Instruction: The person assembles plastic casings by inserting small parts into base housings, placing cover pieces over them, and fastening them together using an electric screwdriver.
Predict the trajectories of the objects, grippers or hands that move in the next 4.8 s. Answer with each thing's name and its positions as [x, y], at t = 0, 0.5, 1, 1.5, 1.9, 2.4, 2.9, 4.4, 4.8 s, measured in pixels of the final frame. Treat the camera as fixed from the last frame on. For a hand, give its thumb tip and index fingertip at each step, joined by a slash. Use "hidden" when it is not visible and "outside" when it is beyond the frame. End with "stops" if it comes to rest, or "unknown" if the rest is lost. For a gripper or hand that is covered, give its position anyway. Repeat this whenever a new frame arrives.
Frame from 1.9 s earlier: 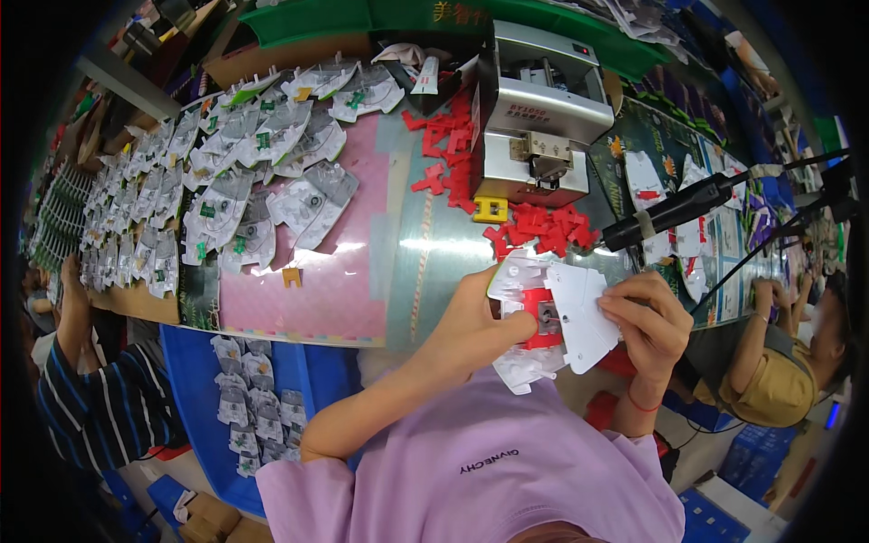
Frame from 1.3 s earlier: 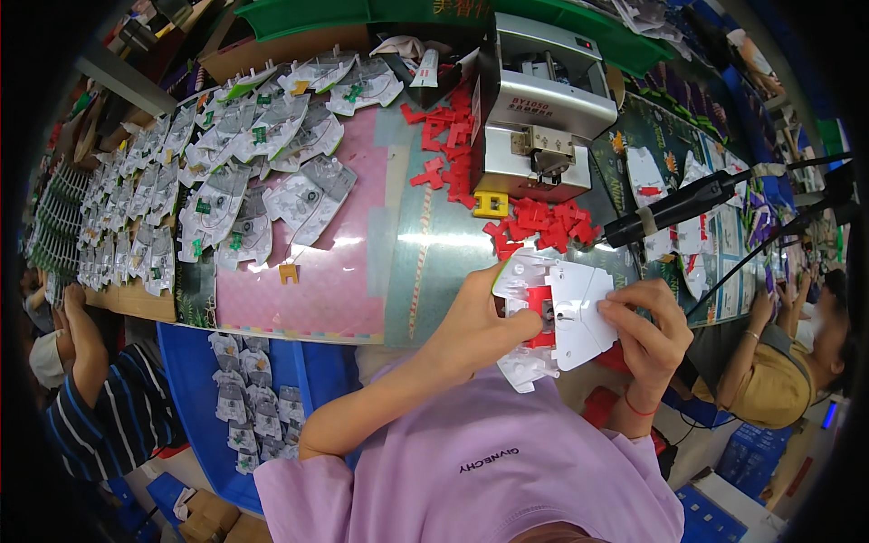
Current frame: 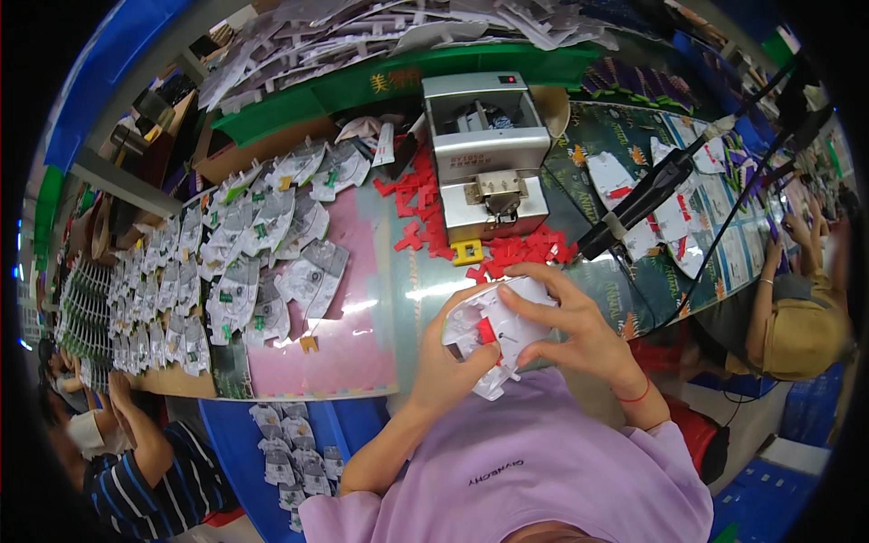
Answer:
clear and white plastic base housing: [478, 335] [470, 340] [480, 345] [470, 341] [434, 332] [446, 327] [443, 313] [462, 320] [473, 325]
white plastic cover plate: [521, 320] [520, 328] [527, 336] [518, 333] [477, 321] [483, 311] [475, 292] [497, 299] [509, 312]
black electric screwdriver: [641, 200] [641, 200] [641, 200] [641, 200] [641, 200] [623, 172] [609, 142] [651, 249] [601, 141]
left hand: [497, 346]/[490, 294] [506, 339]/[496, 320] [511, 352]/[499, 326] [503, 351]/[494, 312] [467, 340]/[455, 307] [476, 330]/[460, 300] [470, 310]/[459, 285] [490, 323]/[483, 300] [498, 329]/[494, 305]
right hand: [521, 371]/[501, 299] [560, 324]/[548, 268] [548, 309]/[563, 327] [541, 302]/[547, 318] [646, 255]/[658, 233] [575, 212]/[589, 181] [501, 182]/[505, 164] [535, 302]/[547, 292] [504, 181]/[509, 179]

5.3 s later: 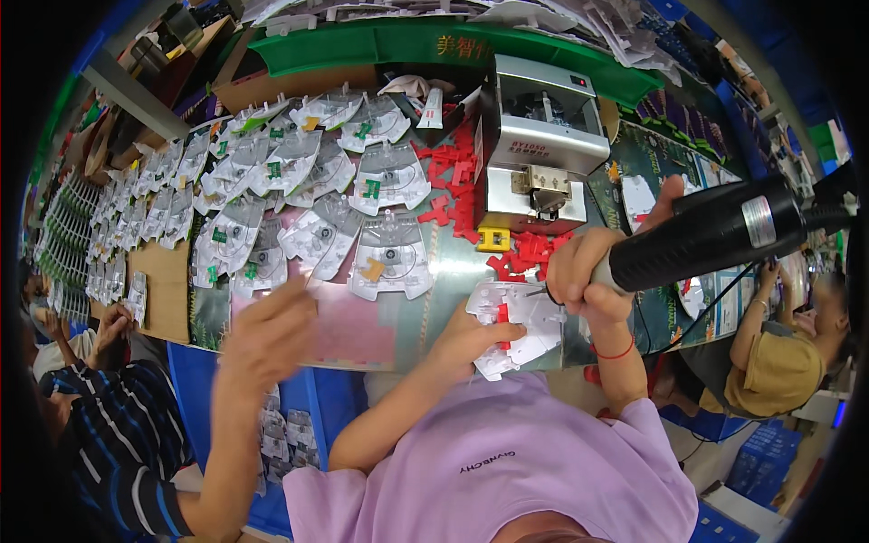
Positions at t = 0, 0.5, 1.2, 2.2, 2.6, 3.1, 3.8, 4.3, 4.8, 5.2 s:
clear and white plastic base housing: [497, 323] [501, 333] [481, 313] [483, 307] [486, 309] [454, 319] [502, 346] [630, 321] hidden hidden
white plastic cover plate: [536, 323] [537, 343] [518, 303] [519, 294] [523, 296] [498, 303] [510, 351] [633, 329] hidden hidden
black electric screwdriver: [699, 238] [684, 302] [686, 205] [675, 325] [678, 353] [662, 259] [662, 245] stops
left hand: [523, 338]/[519, 300] [529, 351]/[526, 304] [512, 324]/[505, 290] [513, 313]/[506, 284] [517, 320]/[506, 285] [489, 331]/[474, 274] [514, 356]/[534, 317] [526, 371]/[541, 305] [506, 354]/[515, 312] [501, 345]/[510, 305]
right hand: [583, 295]/[577, 285] [559, 354]/[568, 326] [563, 193]/[575, 190] [554, 375]/[553, 349] [562, 375]/[567, 362] [621, 273]/[631, 248] [549, 323]/[546, 305] [647, 317]/[633, 310] [683, 267]/[681, 251] [670, 290]/[680, 273]

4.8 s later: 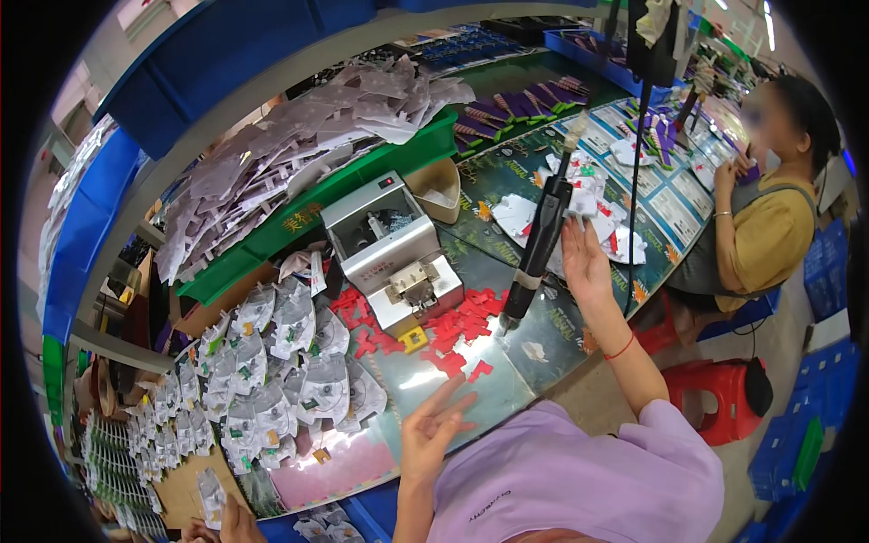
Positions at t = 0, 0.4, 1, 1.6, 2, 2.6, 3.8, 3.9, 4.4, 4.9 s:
clear and white plastic base housing with wired orange board: hidden hidden hidden [308, 391] [382, 380] [400, 381] [399, 393] [402, 388] [412, 384] [410, 394]
small red plastic insert: [481, 369] [481, 369] [481, 369] [481, 369] [481, 369] [481, 369] [481, 369] [479, 367] [477, 368] [410, 398]
left hand: [461, 418]/[453, 383] [452, 414]/[444, 381] [401, 426]/[415, 410] [348, 430]/[342, 403] [413, 410]/[396, 386] [427, 419]/[415, 405] [419, 420]/[406, 398] [420, 417]/[405, 397] [431, 409]/[419, 400] [430, 418]/[419, 410]
right hand: [589, 232]/[581, 219] [579, 268]/[582, 243] [363, 383]/[337, 386] [357, 405]/[342, 396] [440, 400]/[417, 400] [439, 437]/[420, 433] [498, 360]/[479, 358] [499, 363]/[482, 361] [496, 378]/[489, 371] [445, 405]/[422, 403]

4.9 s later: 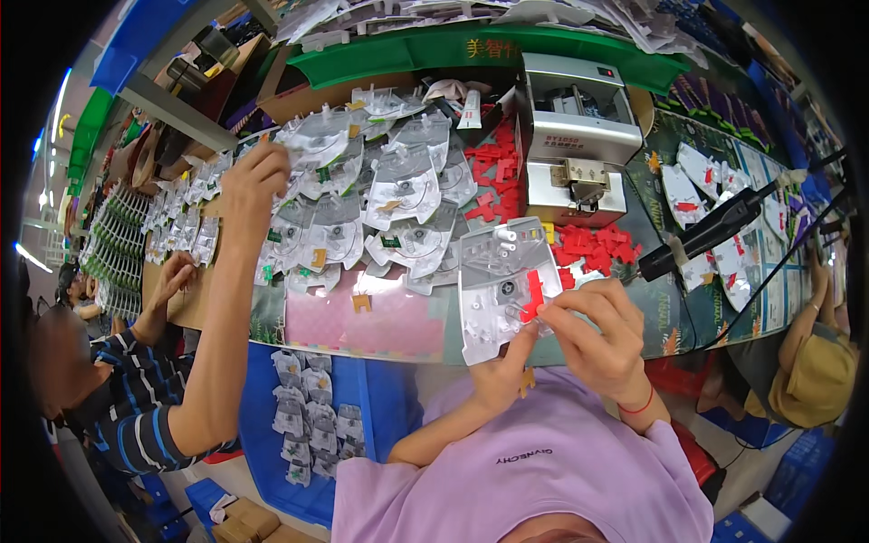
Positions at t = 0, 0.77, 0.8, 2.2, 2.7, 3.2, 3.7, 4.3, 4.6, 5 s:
clear and white plastic base housing with wired orange board: [505, 288] [510, 288] [510, 288] [515, 367] [521, 373] [514, 363] [532, 375] [543, 369] [538, 344] [522, 330]
small red plastic insert: [532, 296] [526, 299] [527, 299] [511, 385] [512, 392] [507, 377] [525, 385] [525, 382] [519, 353] [516, 362]
small red plastic insert: hidden hidden hidden hidden [523, 272] [519, 290] [518, 361] [520, 359] [520, 336] [517, 340]
left hand: [523, 327]/[517, 312] [528, 339]/[516, 308] [529, 338]/[516, 308] [498, 386]/[501, 357] [498, 387]/[506, 366] [493, 371]/[504, 338] [513, 373]/[533, 343] [508, 371]/[526, 332] [509, 362]/[521, 327] [504, 366]/[515, 329]
right hand: [559, 324]/[549, 310] [552, 341]/[544, 312] [551, 341]/[544, 312] [512, 266]/[494, 236] [537, 272]/[528, 262] [537, 291]/[534, 284] [529, 354]/[525, 346] [521, 352]/[515, 343] [523, 326]/[514, 314] [566, 91]/[544, 66]

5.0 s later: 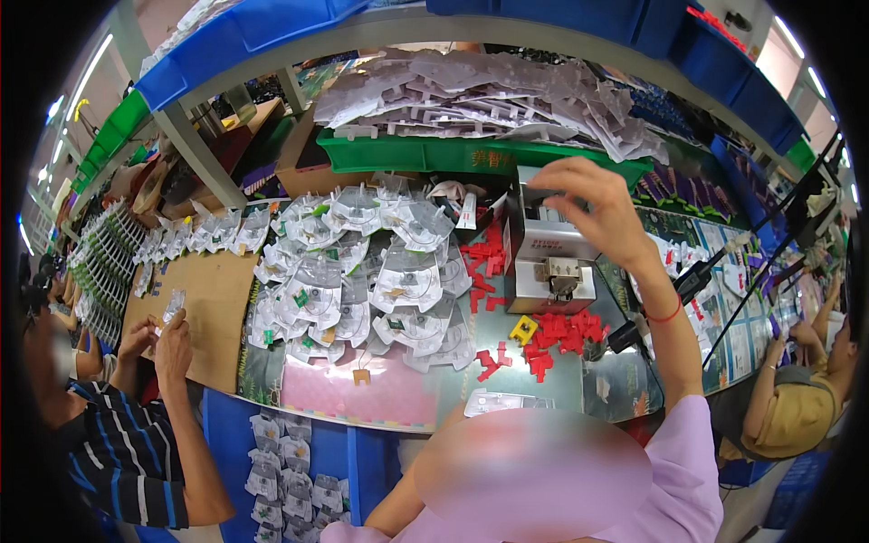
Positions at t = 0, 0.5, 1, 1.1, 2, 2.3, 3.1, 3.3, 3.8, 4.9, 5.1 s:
clear and white plastic base housing with wired orange board: [506, 403] [507, 429] [507, 427] [508, 427] [514, 426] [512, 426] [518, 384] [523, 354] [512, 346] [529, 367] [533, 366]
small red plastic insert: [502, 430] [499, 440] [499, 439] [500, 439] [507, 439] [506, 439] [513, 397] [522, 370] [529, 353] [543, 377] [547, 379]
small red plastic insert: [503, 412] [499, 416] [499, 416] [498, 415] [505, 413] [503, 413] [509, 371] [511, 342] [515, 330] [534, 351] [538, 351]
white plastic cover plate: hidden hidden hidden hidden hidden hidden [597, 181] [577, 253] [555, 321] [578, 352] [580, 356]
left hand: [492, 433]/[500, 404] [485, 432]/[493, 406] [486, 431]/[493, 405] [486, 431]/[494, 405] [494, 430]/[502, 404] [493, 431]/[500, 404] [500, 391]/[502, 364] [504, 365]/[507, 344] [516, 344]/[519, 326] [533, 367]/[540, 344] [538, 368]/[543, 345]
right hand: [554, 205]/[540, 185] [630, 147]/[627, 129] [628, 122]/[629, 109] [611, 115]/[615, 103] [600, 109]/[606, 104] [606, 109]/[607, 104] [637, 186]/[625, 158] [624, 253]/[609, 219] [594, 328]/[585, 291] [607, 349]/[595, 337] [611, 353]/[601, 341]

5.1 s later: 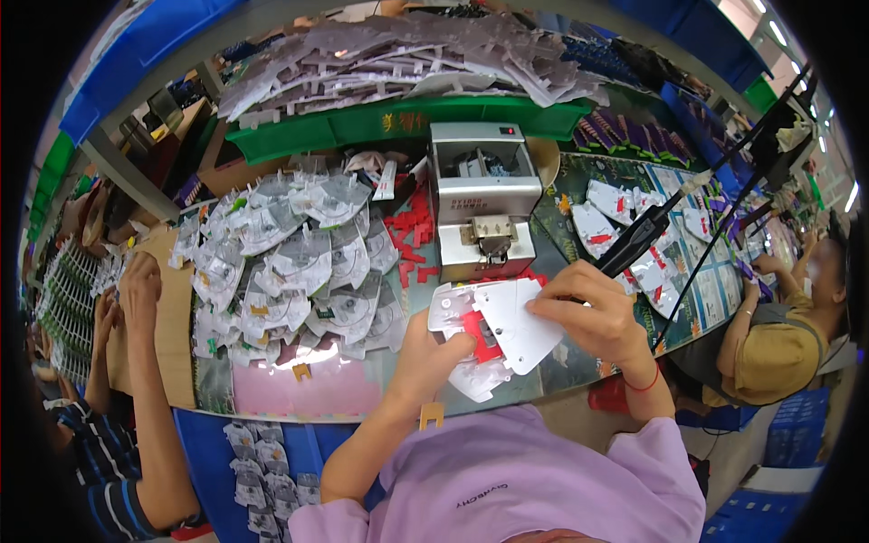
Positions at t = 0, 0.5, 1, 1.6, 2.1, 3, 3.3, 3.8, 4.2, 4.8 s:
black electric screwdriver: [633, 242] [633, 242] [633, 242] [633, 242] [633, 242] [633, 242] [633, 242] [633, 242] [607, 233] [589, 190]
clear and white plastic base housing with wired orange board: [468, 339] [487, 344] [485, 347] [485, 348] [480, 355] [454, 359] [453, 360] [441, 364] [441, 368] [433, 353]
small red plastic insert: [486, 352] [504, 357] [499, 361] [498, 363] [494, 369] hidden hidden hidden hidden hidden
small red plastic insert: [471, 322] [491, 320] [486, 324] [486, 326] [482, 334] hidden hidden hidden hidden hidden
white plastic cover plate: [520, 323] [541, 325] [532, 327] [530, 328] [522, 339] [496, 341] [495, 342] [482, 355] [481, 357] [467, 337]
left hand: [473, 341]/[478, 314] [485, 342]/[493, 320] [484, 346]/[495, 318] [485, 344]/[493, 318] [479, 356]/[484, 327] [477, 366]/[471, 326] [487, 363]/[476, 336] [473, 368]/[459, 339] [471, 372]/[458, 343] [463, 355]/[449, 327]
right hand: [557, 316]/[541, 304] [562, 321]/[559, 308] [563, 326]/[551, 313] [555, 328]/[549, 317] [552, 342]/[537, 322] [502, 384]/[483, 321] [497, 382]/[482, 323] [622, 303]/[630, 280] [569, 267]/[585, 244] [490, 224]/[498, 209]

